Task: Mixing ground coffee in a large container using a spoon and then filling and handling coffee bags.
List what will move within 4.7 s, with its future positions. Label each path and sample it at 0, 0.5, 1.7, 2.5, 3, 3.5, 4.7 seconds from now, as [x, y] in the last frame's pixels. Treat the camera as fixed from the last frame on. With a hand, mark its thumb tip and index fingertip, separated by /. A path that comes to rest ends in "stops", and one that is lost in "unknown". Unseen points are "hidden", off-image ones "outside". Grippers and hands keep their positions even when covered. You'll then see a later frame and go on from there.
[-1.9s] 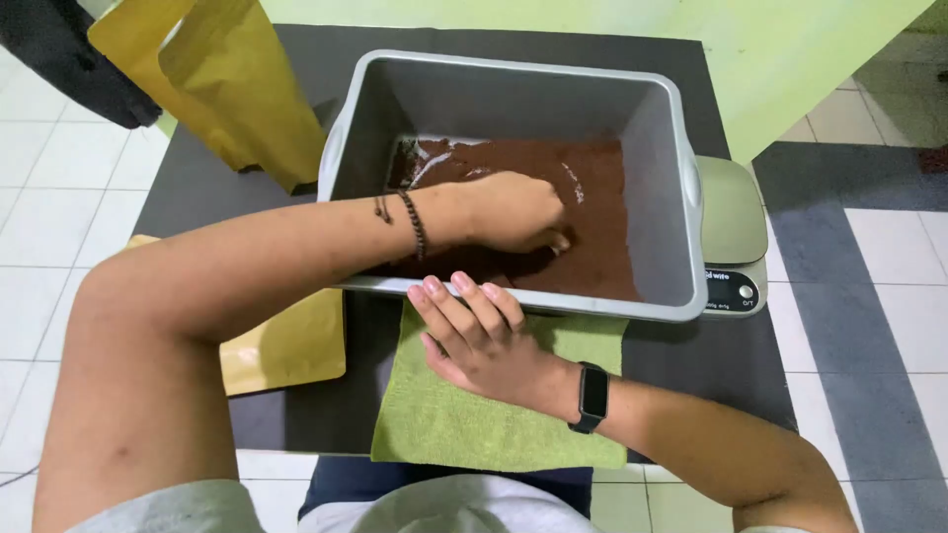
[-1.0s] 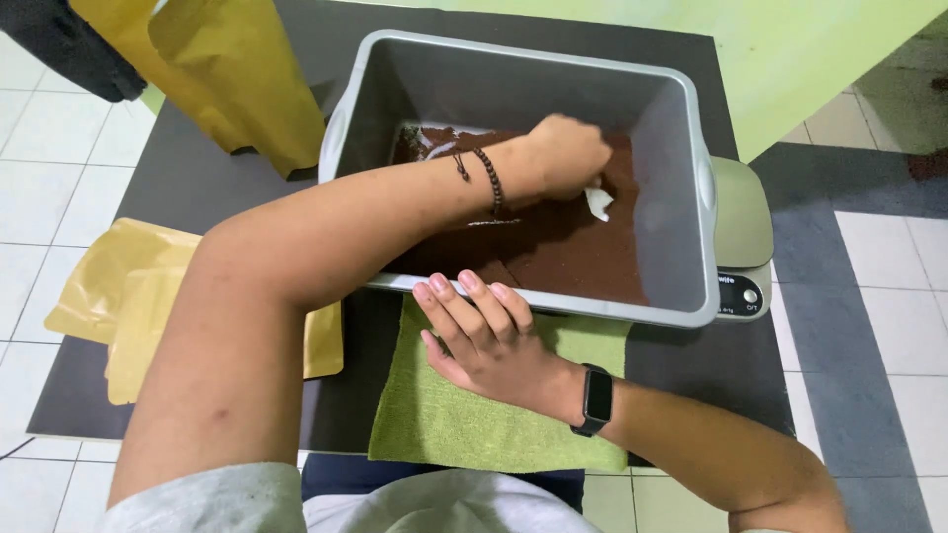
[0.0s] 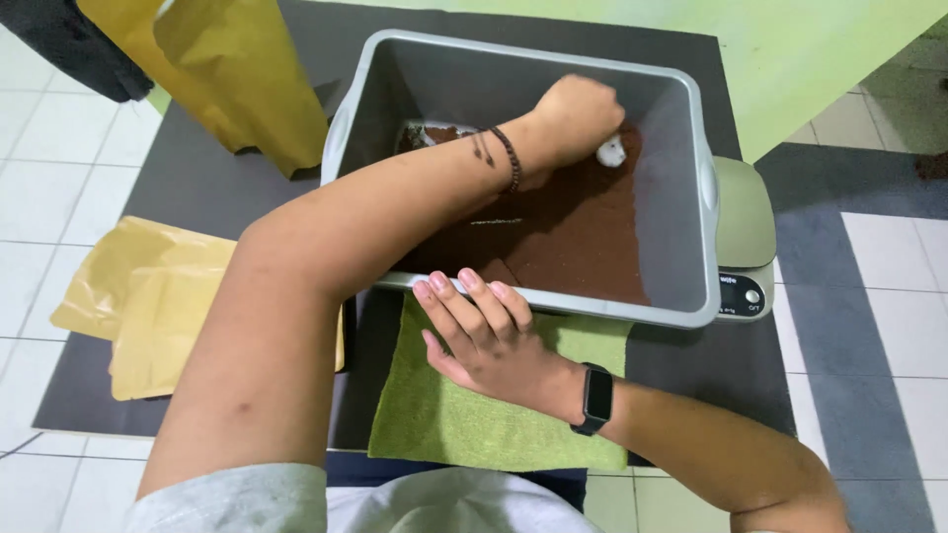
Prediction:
white plastic spoon: [609, 147] [554, 168] [610, 202] [617, 157] [593, 200] [613, 267] [603, 178]
left hand: [597, 120]/[588, 135] [537, 148]/[525, 161] [611, 173]/[600, 177] [602, 135]/[595, 154] [604, 206]/[581, 195] [629, 249]/[602, 232] [596, 162]/[579, 169]

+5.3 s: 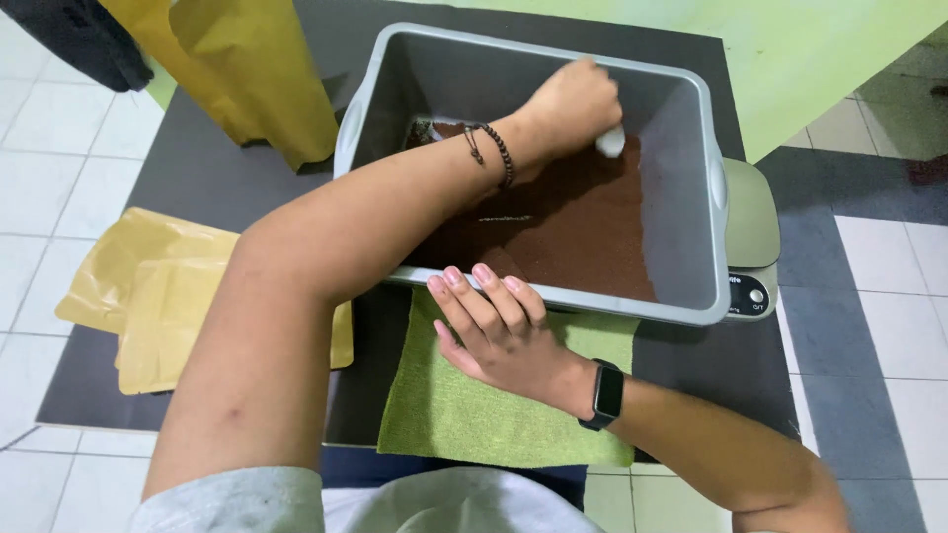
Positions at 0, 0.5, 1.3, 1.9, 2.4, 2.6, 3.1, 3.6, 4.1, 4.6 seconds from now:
white plastic spoon: [610, 138] [520, 200] [575, 171] [572, 168] [605, 210] [604, 208] [600, 204] [605, 179] [620, 156] [628, 145]
left hand: [595, 114]/[584, 126] [528, 196]/[494, 187] [546, 162]/[539, 160] [542, 166]/[533, 167] [600, 199]/[581, 183] [591, 169]/[583, 164] [604, 169]/[599, 183] [614, 154]/[601, 165] [613, 128]/[604, 148] [610, 117]/[601, 141]
right hand: [437, 323]/[435, 282] [450, 324]/[436, 281] [448, 325]/[434, 282] [452, 324]/[438, 280] [447, 337]/[435, 284] [569, 240]/[569, 200] [659, 119]/[695, 63] [667, 104]/[689, 55] stops

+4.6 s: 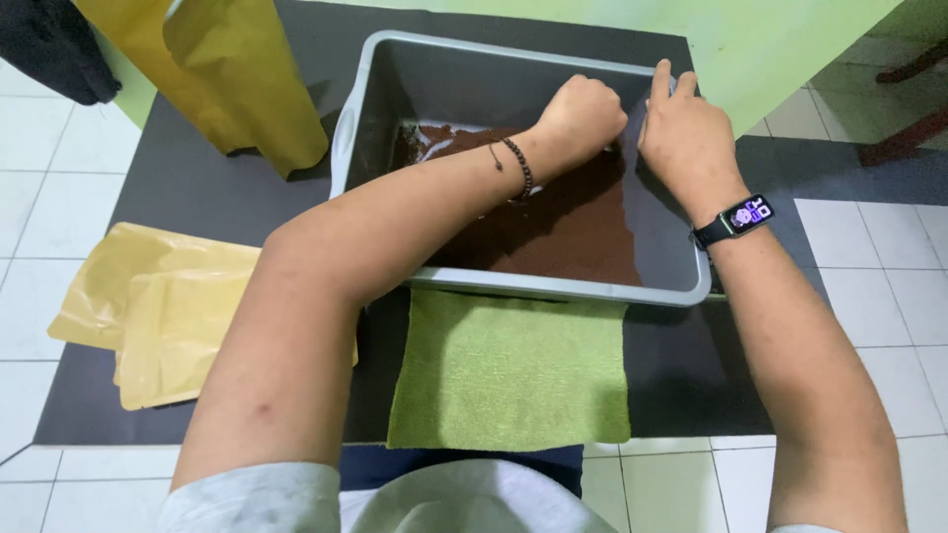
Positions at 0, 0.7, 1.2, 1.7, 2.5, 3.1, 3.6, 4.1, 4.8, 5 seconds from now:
white plastic spoon: [610, 145] [575, 171] [615, 241] [585, 216] [613, 186] [596, 173] [591, 148] [597, 220] [603, 211] [606, 193]
left hand: [593, 119]/[585, 142] [572, 165]/[541, 168] [625, 249]/[608, 237] [602, 179]/[592, 198] [602, 160]/[594, 181] [596, 161]/[576, 159] [581, 123]/[564, 138] [600, 215]/[585, 193] [597, 187]/[590, 199] [601, 166]/[591, 183]
right hand: [653, 105]/[666, 61] [651, 104]/[668, 62] [653, 105]/[670, 64] [703, 139]/[685, 123] [704, 176]/[690, 120] [714, 169]/[697, 112] [710, 171]/[692, 116] [715, 172]/[699, 116] [709, 175]/[691, 117] [708, 174]/[691, 117]

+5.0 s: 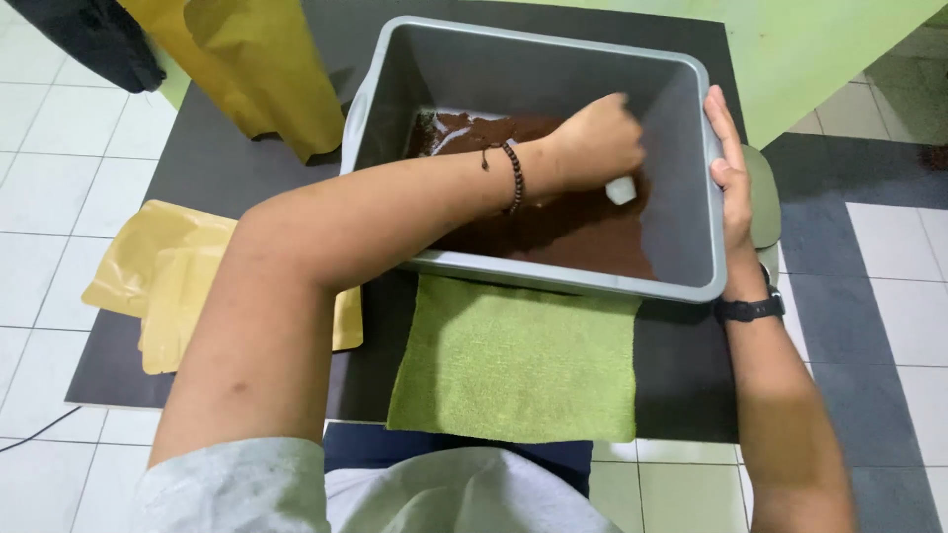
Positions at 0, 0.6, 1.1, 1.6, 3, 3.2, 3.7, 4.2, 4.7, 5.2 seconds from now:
white plastic spoon: [619, 184] [620, 141] [617, 131] [623, 204] [400, 202] [407, 206] [425, 218] [582, 183] [610, 184] [615, 188]
left hand: [614, 156]/[603, 173] [623, 118]/[609, 123] [603, 99]/[592, 127] [641, 191]/[608, 183] [404, 200]/[394, 179] [488, 208]/[467, 199] [492, 209]/[469, 197] [589, 192]/[562, 179] [621, 165]/[605, 170] [621, 169]/[609, 165]

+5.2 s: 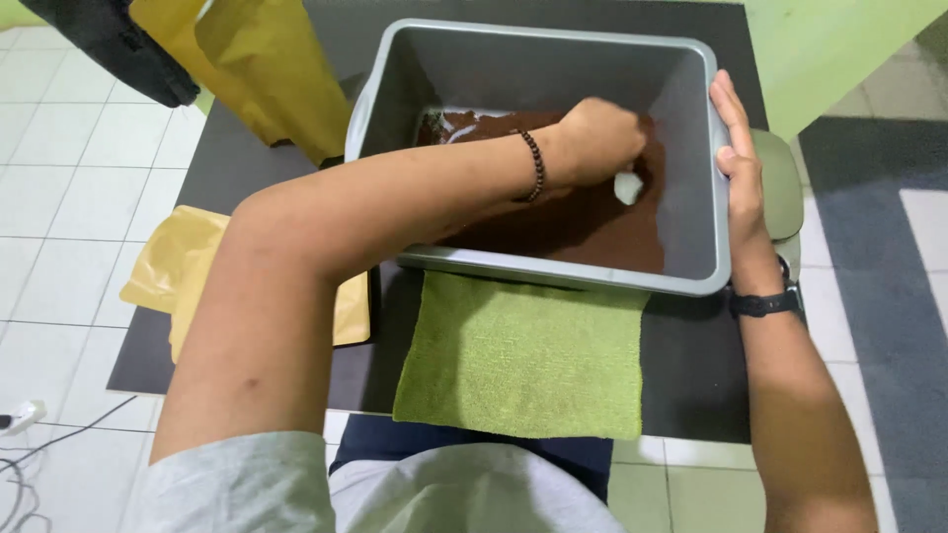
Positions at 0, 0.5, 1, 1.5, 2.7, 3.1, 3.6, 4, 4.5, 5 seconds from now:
white plastic spoon: [627, 179] [622, 156] [630, 166] [660, 141] [668, 145] stops
left hand: [632, 160]/[619, 156] [623, 132]/[610, 143] [634, 144]/[616, 145] [688, 142]/[718, 114] [504, 435]/[538, 370] [484, 420]/[483, 374] [503, 463]/[505, 376] [381, 453]/[377, 414] [332, 393]/[313, 390] [420, 434]/[417, 383]
right hand: [724, 147]/[711, 86] [725, 151]/[712, 86] [724, 151]/[707, 86] [750, 210]/[777, 149] [577, 369]/[586, 361] [581, 369]/[585, 360] [581, 370]/[583, 361] [583, 376]/[583, 361] [660, 428]/[674, 422] [567, 466]/[575, 424]

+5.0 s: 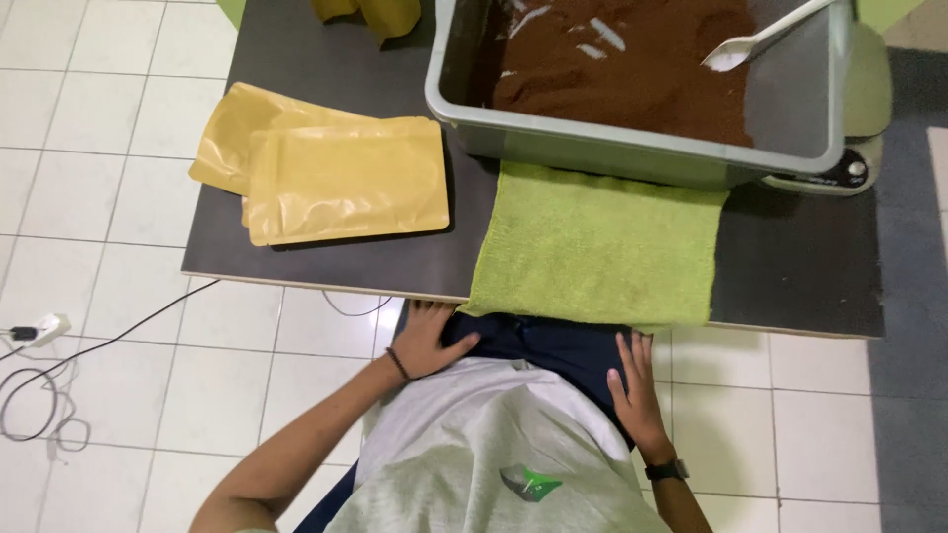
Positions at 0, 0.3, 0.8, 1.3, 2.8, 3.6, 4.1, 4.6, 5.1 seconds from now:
white plastic spoon: [767, 34] [767, 34] [767, 34] hidden hidden [711, 22] [714, 51] [718, 80] [732, 35]
left hand: [476, 337]/[470, 292] [379, 314]/[373, 320] [453, 322]/[418, 294] [400, 314]/[406, 345] [786, 8]/outside [690, 16]/[692, 9] [676, 27]/[663, 39] [701, 56]/[723, 37] [692, 17]/[723, 2]
right hand: [611, 370]/[619, 334] [646, 370]/[654, 344] [630, 354]/[628, 357] [652, 429]/[621, 385] [536, 187]/[587, 102] [544, 195]/[577, 118] [542, 197]/[574, 123] stops

